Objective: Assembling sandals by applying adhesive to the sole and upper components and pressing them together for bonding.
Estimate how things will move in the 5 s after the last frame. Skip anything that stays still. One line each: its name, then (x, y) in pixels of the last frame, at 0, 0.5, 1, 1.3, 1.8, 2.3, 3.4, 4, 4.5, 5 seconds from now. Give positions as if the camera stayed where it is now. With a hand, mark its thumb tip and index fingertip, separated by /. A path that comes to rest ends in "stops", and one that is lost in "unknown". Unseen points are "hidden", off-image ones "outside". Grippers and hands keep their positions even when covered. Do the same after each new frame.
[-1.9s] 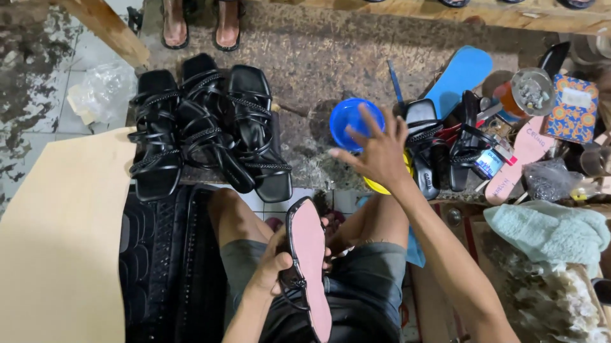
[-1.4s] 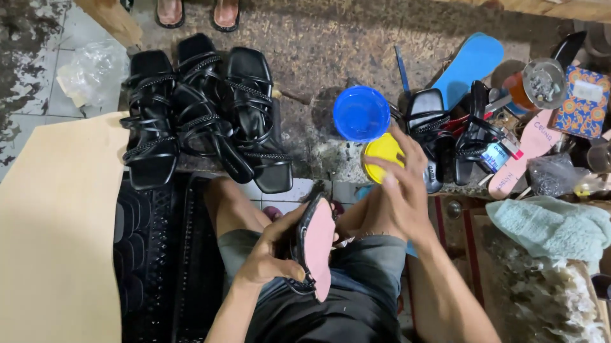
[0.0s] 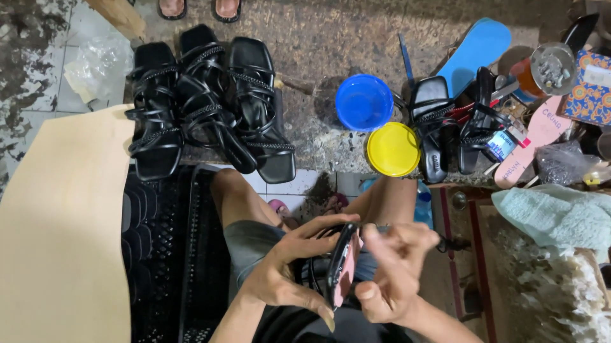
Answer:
black strappy sandal with pink underside: (342, 270) (346, 270) (341, 277) (339, 283) (335, 291) (329, 293) (316, 277) (318, 280) (329, 287) (316, 288)
left hand: (326, 321)/(341, 237) (330, 319)/(343, 234) (323, 311)/(343, 231) (325, 310)/(343, 233) (325, 308)/(350, 236) (325, 286)/(350, 224) (308, 243)/(329, 206) (314, 240)/(333, 202) (331, 258)/(350, 214) (312, 244)/(329, 220)
right hand: (367, 290)/(370, 226) (357, 313)/(349, 250) (352, 327)/(339, 282) (356, 310)/(371, 285) (356, 325)/(345, 276) (353, 318)/(351, 272) (360, 148)/(369, 127) (381, 238)/(359, 216) (365, 305)/(347, 264) (358, 257)/(386, 207)

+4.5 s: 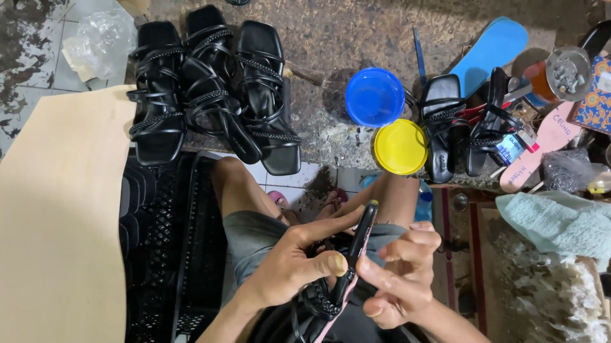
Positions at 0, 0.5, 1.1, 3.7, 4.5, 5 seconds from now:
black strappy sandal with pink underside: (341, 286) (325, 284) (297, 248) (351, 284) (318, 259) (335, 271)
left hand: (347, 257)/(364, 211) (324, 240)/(339, 216) (276, 233)/(298, 216) (325, 295)/(356, 257) (299, 257)/(291, 279) (316, 259)/(344, 239)
right hand: (378, 306)/(359, 262) (368, 255)/(400, 206) (361, 160)/(381, 115) (374, 323)/(364, 281) (366, 118)/(372, 112) (380, 292)/(358, 248)

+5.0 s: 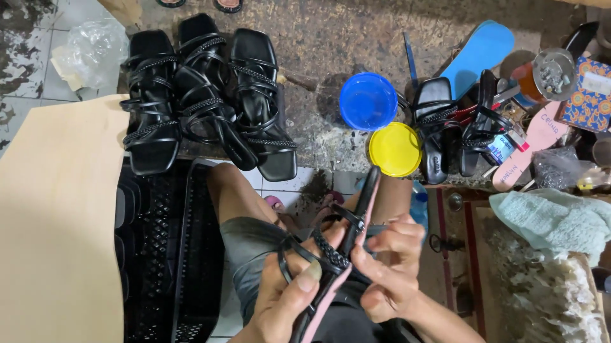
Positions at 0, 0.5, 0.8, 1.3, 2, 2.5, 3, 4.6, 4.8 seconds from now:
black strappy sandal with pink underside: (334, 276) (340, 284) (341, 283) (326, 264) (315, 250) (334, 263) (337, 265) (322, 242) (320, 236)
left hand: (315, 266)/(342, 244) (325, 288)/(354, 244) (324, 285)/(343, 246) (316, 255)/(346, 242) (292, 236)/(329, 221) (317, 257)/(346, 229) (319, 260)/(349, 232) (304, 229)/(329, 215) (303, 227)/(323, 211)
right hand: (379, 296)/(356, 253) (372, 303)/(361, 266) (370, 321)/(358, 279) (357, 289)/(375, 251) (391, 187)/(373, 172) (354, 308)/(348, 258) (351, 314)/(344, 272) (485, 334)/outside (436, 259)/(417, 274)

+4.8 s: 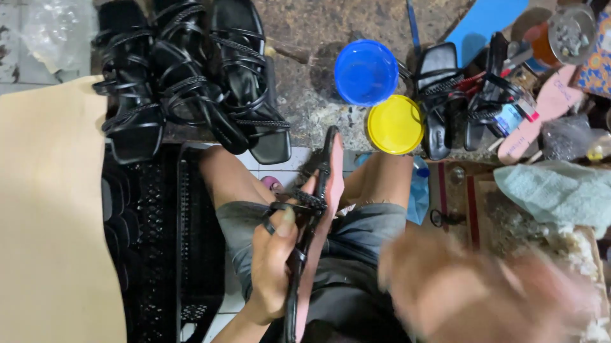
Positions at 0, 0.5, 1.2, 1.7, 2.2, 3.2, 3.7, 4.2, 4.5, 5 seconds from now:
black strappy sandal with pink underside: (311, 233) (300, 217) (337, 241) (334, 242) (323, 228) (328, 227) (331, 226) (336, 234) (335, 231) (334, 227)
left hand: (293, 225)/(314, 205) (280, 205)/(297, 226) (312, 239)/(346, 196) (312, 244)/(354, 224) (302, 222)/(323, 219) (305, 220)/(349, 210) (301, 239)/(344, 198) (310, 245)/(347, 203) (307, 238)/(349, 213) (305, 224)/(349, 204)
right hand: (441, 262)/(419, 276) (352, 107)/(363, 91) (354, 298)/(348, 235) (352, 329)/(336, 278) (363, 266)/(358, 221) (343, 308)/(325, 256) (362, 330)/(341, 283) (364, 334)/(339, 286) (355, 328)/(338, 268) (367, 332)/(338, 310)

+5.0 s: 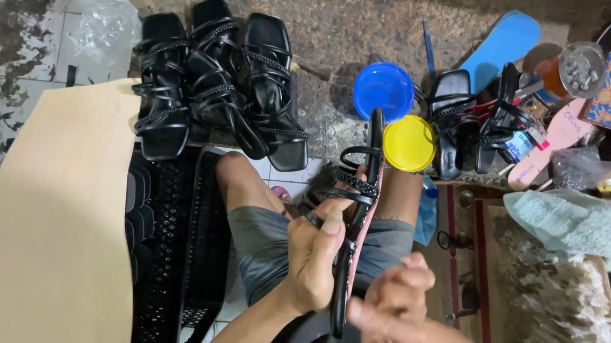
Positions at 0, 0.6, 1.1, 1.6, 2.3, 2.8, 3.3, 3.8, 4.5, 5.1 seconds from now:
black strappy sandal with pink underside: (357, 221) (357, 216) (355, 211) (341, 198) (330, 183) (345, 199) (352, 205) (354, 206) (348, 205) (313, 186)
left hand: (332, 215)/(371, 203) (334, 209)/(365, 213) (332, 200)/(363, 196) (323, 186)/(349, 174) (315, 165)/(340, 158) (327, 176)/(357, 174) (330, 180)/(356, 175) (331, 183)/(356, 176) (330, 181)/(346, 176) (241, 183)/(274, 168)
right hand: (380, 327)/(352, 305) (376, 338)/(356, 272) (370, 326)/(348, 283) (372, 267)/(373, 225) (398, 181)/(372, 166) (363, 312)/(335, 265) (357, 316)/(336, 264) (355, 307)/(333, 256) (341, 289)/(335, 250) (381, 199)/(406, 143)

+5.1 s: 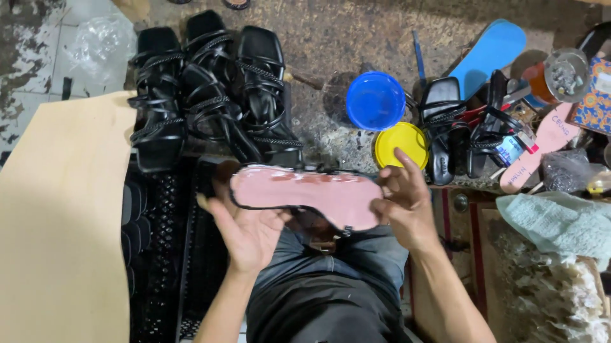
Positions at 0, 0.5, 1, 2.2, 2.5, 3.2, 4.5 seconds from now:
black strappy sandal with pink underside: (307, 194) (317, 218) (343, 246) (344, 274) (340, 278) (321, 278) (331, 273)
left hand: (235, 194)/(268, 178) (321, 219)/(293, 172) (351, 253)/(334, 200) (355, 270)/(360, 211) (348, 270)/(362, 210) (337, 259)/(345, 240) (317, 246)/(311, 261)
right hand: (374, 205)/(396, 151) (367, 126)/(375, 113) (376, 272)/(357, 215) (375, 294)/(360, 244) (370, 294)/(363, 243) (374, 219)/(384, 172) (368, 262)/(359, 219)

